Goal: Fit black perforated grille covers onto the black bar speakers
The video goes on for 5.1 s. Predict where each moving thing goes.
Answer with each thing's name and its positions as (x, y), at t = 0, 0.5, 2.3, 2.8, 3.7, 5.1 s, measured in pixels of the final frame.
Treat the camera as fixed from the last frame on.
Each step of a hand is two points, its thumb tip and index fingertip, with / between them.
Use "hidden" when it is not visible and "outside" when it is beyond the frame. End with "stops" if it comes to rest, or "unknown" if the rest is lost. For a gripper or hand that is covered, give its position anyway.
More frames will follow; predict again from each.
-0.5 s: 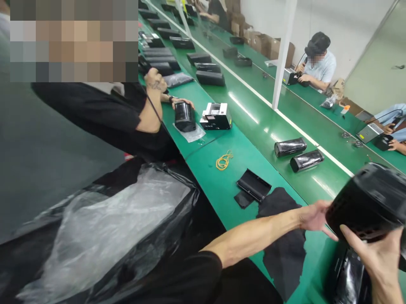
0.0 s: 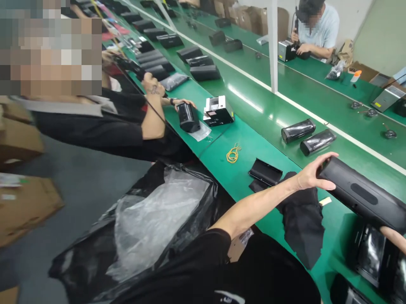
black bar speaker: (363, 193) (354, 200) hidden hidden hidden (378, 177)
black perforated grille cover: (266, 172) (266, 172) (265, 175) (301, 200) (319, 219) (324, 201)
left hand: (340, 191)/(343, 157) (333, 187)/(334, 166) (259, 163)/(259, 163) (286, 179)/(285, 181) (304, 196)/(302, 192) (294, 184)/(307, 178)

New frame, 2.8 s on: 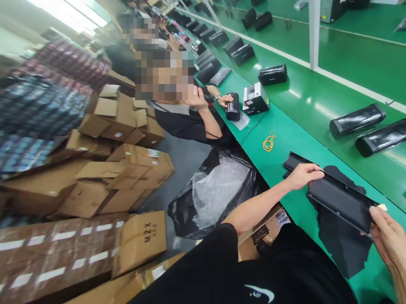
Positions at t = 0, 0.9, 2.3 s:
black perforated grille cover: (343, 201) (368, 229) (379, 211)
left hand: (325, 174)/(323, 174) (349, 198)/(344, 191) (337, 184)/(354, 175)
right hand: (370, 207)/(368, 212) (399, 241)/(399, 244) outside

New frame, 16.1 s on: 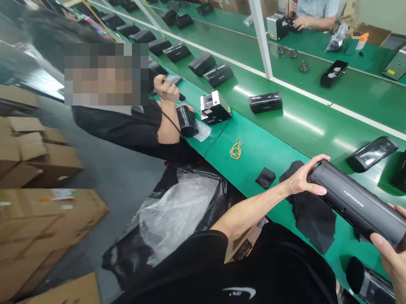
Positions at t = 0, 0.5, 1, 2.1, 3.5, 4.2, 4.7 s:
black perforated grille cover: hidden hidden hidden (339, 186) hidden (368, 117) (374, 132)
black bar speaker: (357, 203) (349, 200) (355, 194) (337, 189) (356, 157) (366, 121) (373, 135)
left hand: (327, 194)/(331, 159) (326, 192)/(329, 163) (322, 189)/(325, 161) (328, 170)/(320, 175) (317, 178)/(325, 159) (333, 148)/(328, 144) (336, 187)/(331, 191)
right hand: (368, 226)/(393, 204) (371, 226)/(393, 202) (367, 216)/(384, 200) (352, 204)/(343, 205) (356, 213)/(371, 199) (349, 140)/(344, 147) (374, 225)/(372, 227)

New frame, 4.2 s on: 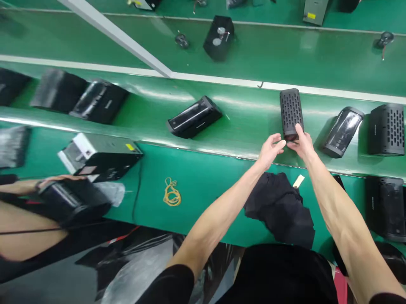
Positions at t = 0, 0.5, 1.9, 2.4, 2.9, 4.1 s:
black perforated grille cover: (291, 111) (304, 132) stops
black bar speaker: (291, 116) (305, 136) stops
black perforated grille cover: (338, 183) (335, 197) (320, 231) (321, 241) (322, 229) (321, 205)
left hand: (285, 141)/(280, 135) (302, 185)/(301, 188) (290, 214)/(298, 202) (291, 221)/(304, 198) (290, 218)/(300, 201) (291, 231)/(310, 201)
right hand: (297, 125)/(298, 130) (348, 200)/(347, 198) (351, 231)/(357, 233) unknown

